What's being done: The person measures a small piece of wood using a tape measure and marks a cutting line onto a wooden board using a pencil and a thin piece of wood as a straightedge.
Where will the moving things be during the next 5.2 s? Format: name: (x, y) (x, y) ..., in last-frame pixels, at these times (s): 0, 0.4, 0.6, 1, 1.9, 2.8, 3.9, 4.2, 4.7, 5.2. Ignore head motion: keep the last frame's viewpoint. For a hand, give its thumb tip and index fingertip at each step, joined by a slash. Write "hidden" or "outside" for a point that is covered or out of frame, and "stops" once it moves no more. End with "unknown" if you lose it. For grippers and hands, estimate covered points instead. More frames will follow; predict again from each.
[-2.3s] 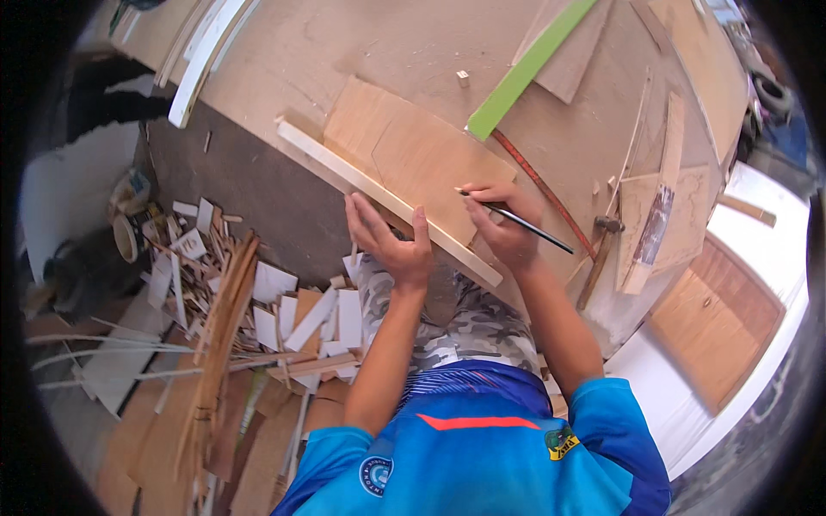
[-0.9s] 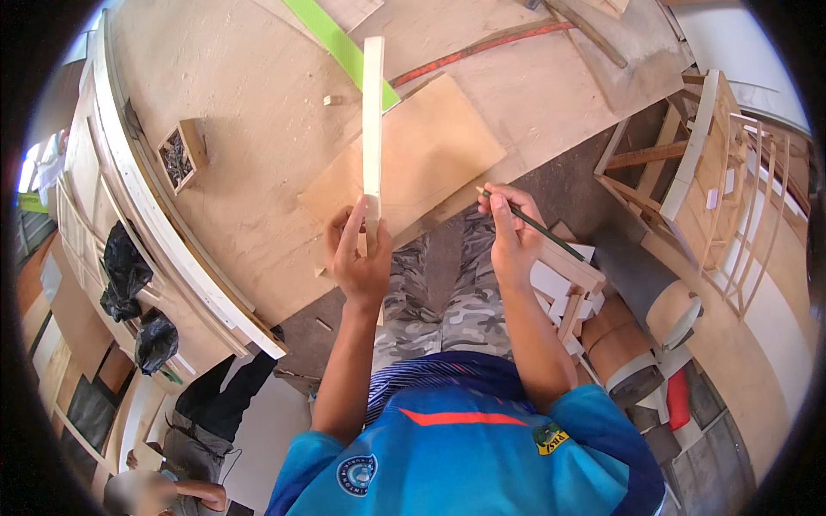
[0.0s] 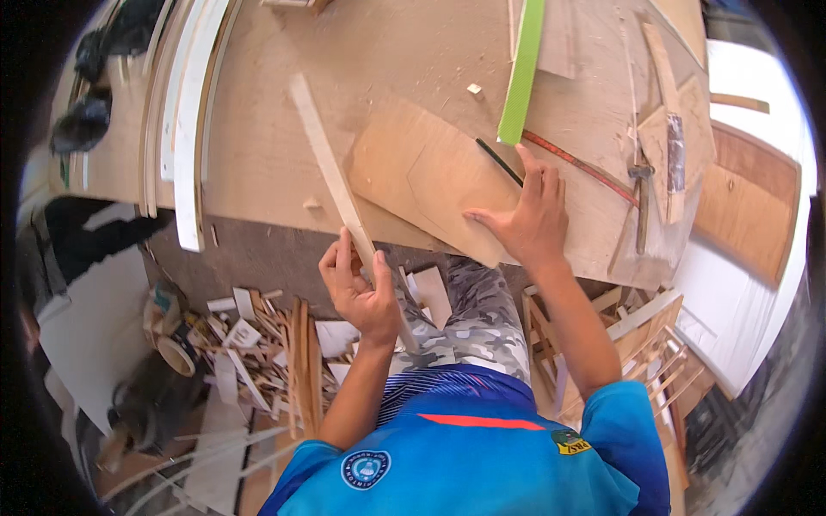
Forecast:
long pale wooden strip: (351, 217) (386, 216) (390, 217) (387, 220) (388, 204) stops
small plywood board with pencil lines: (436, 178) (422, 181) (420, 181) (417, 186) (412, 168) stops
dark green pencil: (503, 165) (494, 183) (490, 187) (513, 206) (424, 202) (459, 173) (456, 175) stops
left hand: (376, 256)/(343, 229) (416, 236)/(376, 221) (421, 238)/(383, 224) (396, 231)/(362, 215) (375, 219)/(360, 198) (389, 204)/(367, 191) stops
right hand: (470, 216)/(516, 148) (465, 208)/(529, 144) (468, 206)/(526, 142) (478, 204)/(495, 169) (417, 219)/(408, 199) (431, 192)/(419, 182) (401, 188)/(402, 177) stops

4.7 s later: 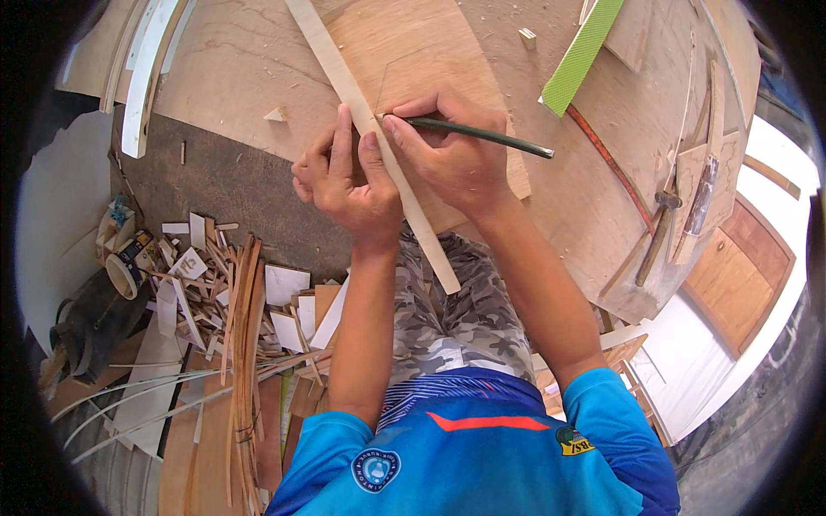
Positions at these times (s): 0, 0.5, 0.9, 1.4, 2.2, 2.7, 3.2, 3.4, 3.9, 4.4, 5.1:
long pale wooden strip: (374, 135) (376, 135) (375, 134) (377, 134) (376, 132) (375, 131) (373, 131) (375, 131) (372, 127) (349, 138) (390, 127)
small plywood board with pencil lines: (422, 95) (422, 95) (422, 95) (422, 95) (422, 95) (422, 95) (422, 95) (422, 95) (422, 95) (444, 96) (437, 94)
dark green pencil: (466, 130) (467, 130) (466, 136) (475, 171) (473, 142) (465, 135) (470, 156) (478, 178) (543, 213) (510, 201) (518, 199)
left hand: (373, 136)/(348, 109) (375, 137)/(350, 109) (377, 136)/(350, 107) (378, 134)/(352, 107) (376, 134)/(352, 107) (376, 136)/(355, 107) (374, 134)/(353, 106) (374, 134)/(352, 106) (379, 138)/(347, 109) (363, 166)/(326, 137) (407, 128)/(363, 106)
right hand: (392, 120)/(401, 110) (391, 120)/(401, 109) (391, 121)/(402, 113) (406, 152)/(419, 144) (400, 130)/(409, 120) (394, 124)/(403, 113) (401, 140)/(410, 127) (412, 162)/(421, 152) (488, 177)/(490, 164) (472, 197)/(492, 179) (481, 191)/(497, 178)

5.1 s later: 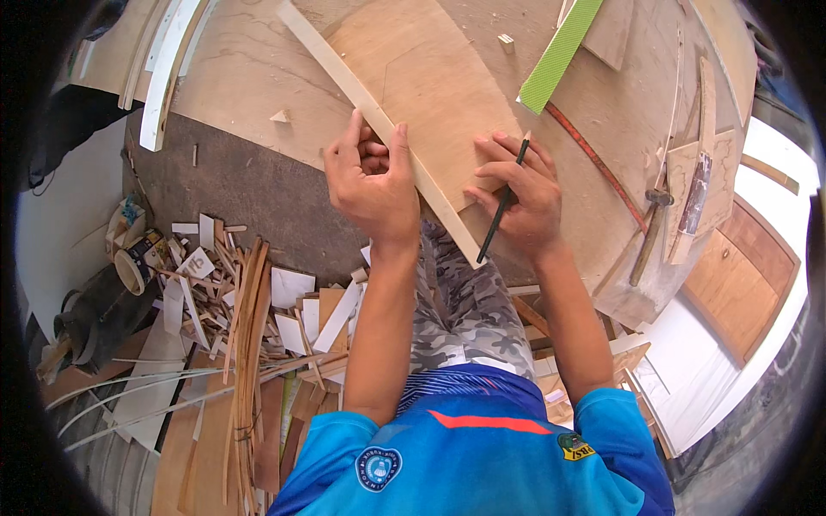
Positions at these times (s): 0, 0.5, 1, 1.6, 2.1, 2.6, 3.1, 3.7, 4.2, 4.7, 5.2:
dark green pencil: (505, 196) (505, 197) (504, 198) (503, 198) (503, 197) (503, 198) (502, 198) (503, 199) (489, 126) (466, 113) (465, 119)
right hand: (470, 188)/(484, 176) (470, 188)/(484, 181) (471, 187)/(484, 183) (472, 187)/(486, 184) (471, 187)/(487, 185) (470, 187)/(487, 187) (470, 187)/(489, 188) (471, 186)/(487, 184) (431, 103)/(420, 100) (404, 112)/(413, 107) (405, 115)/(413, 112)

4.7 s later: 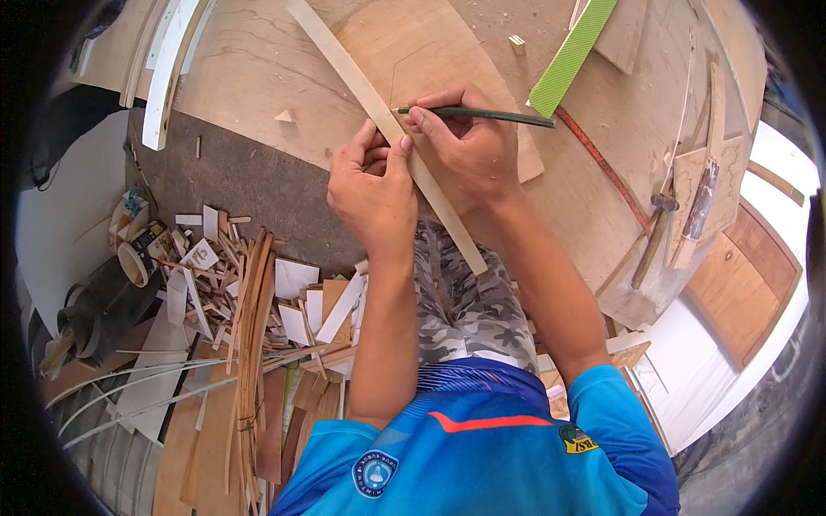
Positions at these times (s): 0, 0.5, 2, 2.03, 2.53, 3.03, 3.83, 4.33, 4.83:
long pale wooden strip: (391, 129) (390, 129) (390, 132) (390, 132) (391, 132) (392, 133) (347, 187) (332, 150) (370, 155)
small plywood board with pencil lines: (434, 99) (434, 99) (434, 99) (434, 99) (434, 99) (434, 99) (434, 99) (434, 99) (442, 83)
dark green pencil: (475, 114) (473, 120) (490, 156) (491, 156) (495, 165) (494, 165) (566, 216) (575, 187) (527, 167)
left hand: (405, 141)/(377, 117) (402, 140)/(372, 114) (398, 139)/(370, 114) (398, 139)/(370, 113) (399, 136)/(369, 115) (398, 136)/(369, 116) (363, 201)/(350, 178) (352, 194)/(344, 164) (378, 177)/(371, 160)
right hand: (412, 112)/(420, 106) (413, 115)/(421, 111) (433, 147)/(440, 142) (434, 148)/(442, 143) (440, 156)/(445, 150) (442, 156)/(449, 150) (549, 182)/(557, 165) (557, 169)/(555, 171) (487, 167)/(528, 174)

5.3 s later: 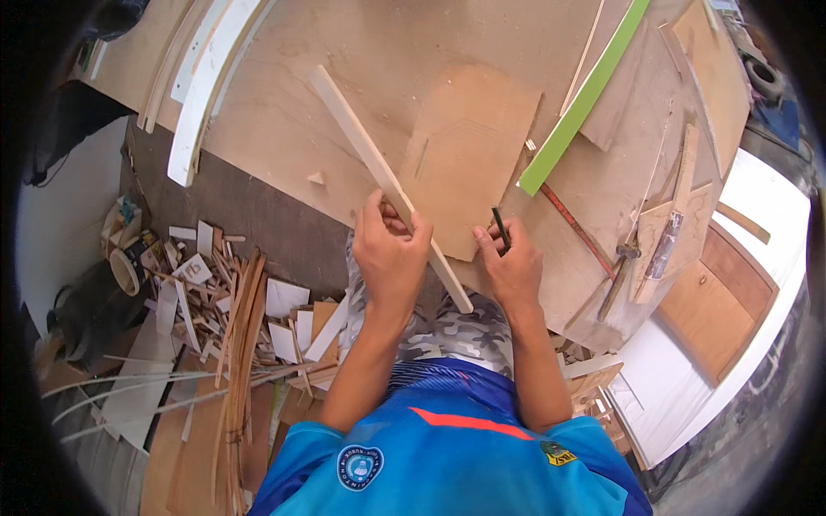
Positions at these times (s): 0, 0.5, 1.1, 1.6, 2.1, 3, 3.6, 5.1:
long pale wooden strip: (392, 191) (406, 191) (405, 180) stops
dark green pencil: (501, 230) (508, 229) (474, 251) (461, 253) stops
left hand: (417, 216)/(393, 190) (406, 200)/(372, 177) (410, 189)/(384, 169) (410, 184)/(391, 168) stops
right hand: (477, 232)/(495, 237) (475, 244)/(493, 235) (450, 261)/(461, 236) (441, 258)/(447, 225) stops

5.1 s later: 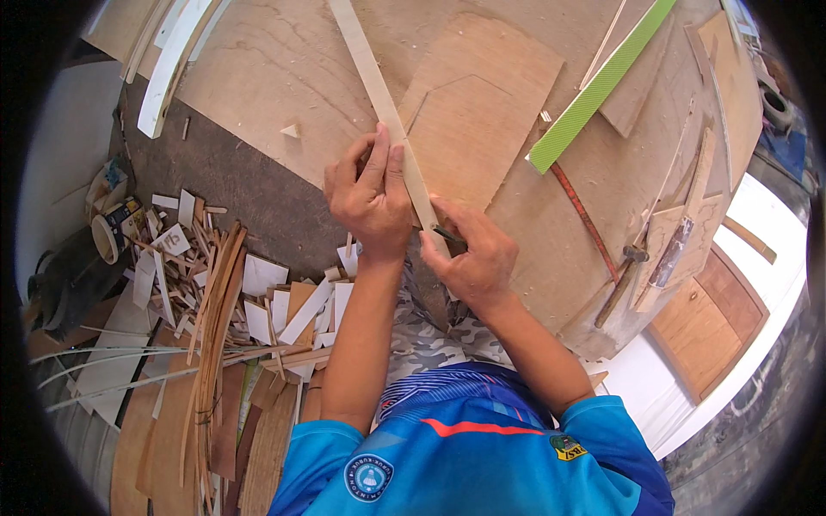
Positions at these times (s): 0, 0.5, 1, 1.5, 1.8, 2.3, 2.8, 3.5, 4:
dark green pencil: (450, 236) (449, 236) (490, 235) (506, 166) (488, 172) (481, 179) (485, 198) (492, 215) (564, 226)
left hand: (397, 148)/(385, 126) (396, 150)/(383, 127) (403, 148)/(386, 125) (407, 149)/(397, 122) (408, 150)/(397, 123) (406, 151)/(395, 124) (407, 149)/(397, 123) (404, 147)/(396, 123) (414, 148)/(371, 114)
right hand: (428, 238)/(436, 196) (429, 239)/(436, 197) (456, 228)/(463, 197) (468, 155)/(470, 140) (444, 157)/(451, 146) (441, 163)/(447, 150) (447, 182)/(454, 173) (454, 199)/(460, 194) (530, 214)/(522, 202)

